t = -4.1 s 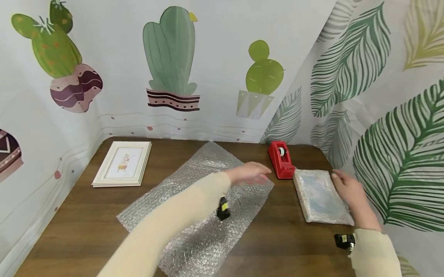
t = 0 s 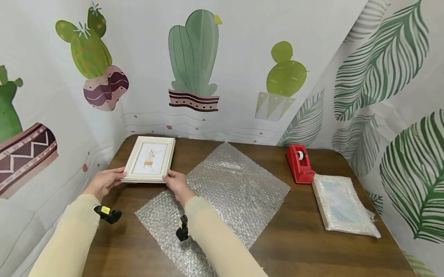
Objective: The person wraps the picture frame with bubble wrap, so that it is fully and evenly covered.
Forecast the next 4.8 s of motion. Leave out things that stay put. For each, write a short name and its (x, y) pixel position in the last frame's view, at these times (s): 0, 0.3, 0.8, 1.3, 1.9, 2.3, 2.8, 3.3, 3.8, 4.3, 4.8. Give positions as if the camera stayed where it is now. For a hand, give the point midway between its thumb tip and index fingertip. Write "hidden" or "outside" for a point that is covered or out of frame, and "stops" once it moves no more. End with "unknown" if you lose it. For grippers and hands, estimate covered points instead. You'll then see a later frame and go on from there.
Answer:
white picture frame: (149, 159) (156, 156) (178, 158) (206, 176) (218, 191) stops
clear bubble wrap sheet: (216, 202) (216, 202) (216, 202) (216, 202) (216, 202) (216, 202) (216, 202) (216, 202) (216, 202) (216, 202) (213, 213)
left hand: (125, 171) (137, 168) (154, 175) (183, 193) (197, 207) (198, 207) (198, 207) (199, 207) (198, 191) (203, 197) (203, 198)
right hand: (164, 173) (174, 170) (199, 177) (230, 198) (241, 211) (241, 212) (240, 212) (241, 213) (241, 209) (219, 266) (220, 271)

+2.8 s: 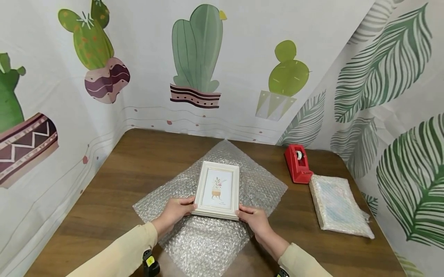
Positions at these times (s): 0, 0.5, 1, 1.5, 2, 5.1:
clear bubble wrap sheet: (213, 221) (213, 221) (213, 221) (213, 221) (214, 220) (221, 190)
left hand: (196, 203) (197, 203) (197, 188) (202, 193) (202, 194) unknown
right hand: (238, 209) (238, 210) (239, 206) (215, 261) (217, 266) (226, 186)

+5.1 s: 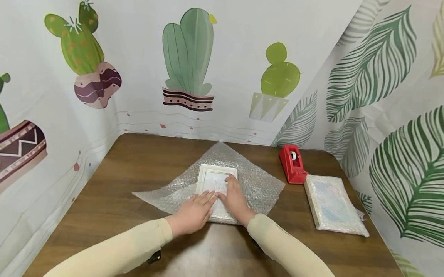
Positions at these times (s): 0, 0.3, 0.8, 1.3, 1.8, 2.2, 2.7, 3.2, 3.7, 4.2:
right hand: (221, 188) (221, 185) (216, 188) (221, 184) (236, 157) (243, 153) (239, 152) (223, 153) (222, 167) (219, 183)

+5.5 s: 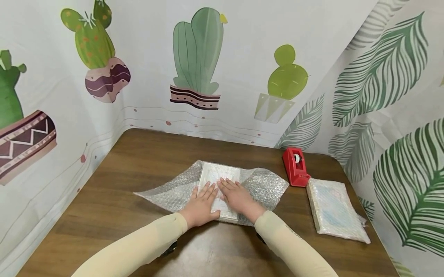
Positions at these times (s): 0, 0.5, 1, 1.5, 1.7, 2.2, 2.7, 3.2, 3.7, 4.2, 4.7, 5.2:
right hand: (220, 191) (220, 191) (221, 189) (250, 193) (261, 201) (280, 210) (265, 194) (262, 178) (233, 172) (221, 175) (216, 179) (217, 174)

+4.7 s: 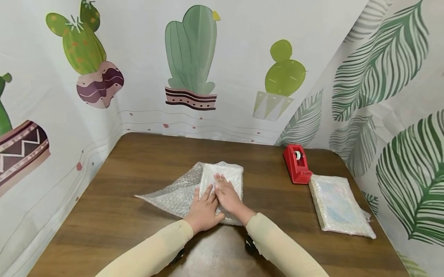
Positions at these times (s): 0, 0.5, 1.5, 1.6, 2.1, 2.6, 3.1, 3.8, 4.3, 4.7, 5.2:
left hand: (223, 204) (218, 195) (226, 204) (226, 204) (227, 205) (227, 204) (227, 205) (227, 204) (226, 204) (226, 203) (224, 200)
right hand: (216, 180) (217, 176) (224, 173) (230, 168) (234, 165) (232, 169) (230, 168) (220, 169) (224, 165) (223, 179) (220, 180)

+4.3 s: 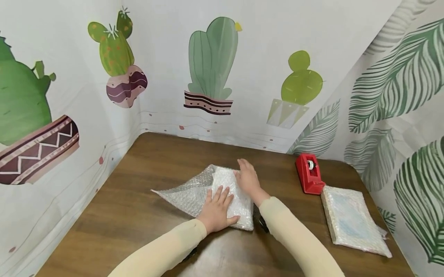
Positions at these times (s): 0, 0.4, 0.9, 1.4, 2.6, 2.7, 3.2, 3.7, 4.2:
left hand: (236, 207) (236, 206) (234, 202) (202, 209) (203, 215) (203, 212) (209, 197) (222, 199) (227, 204)
right hand: (236, 169) (235, 182) (231, 183) unknown

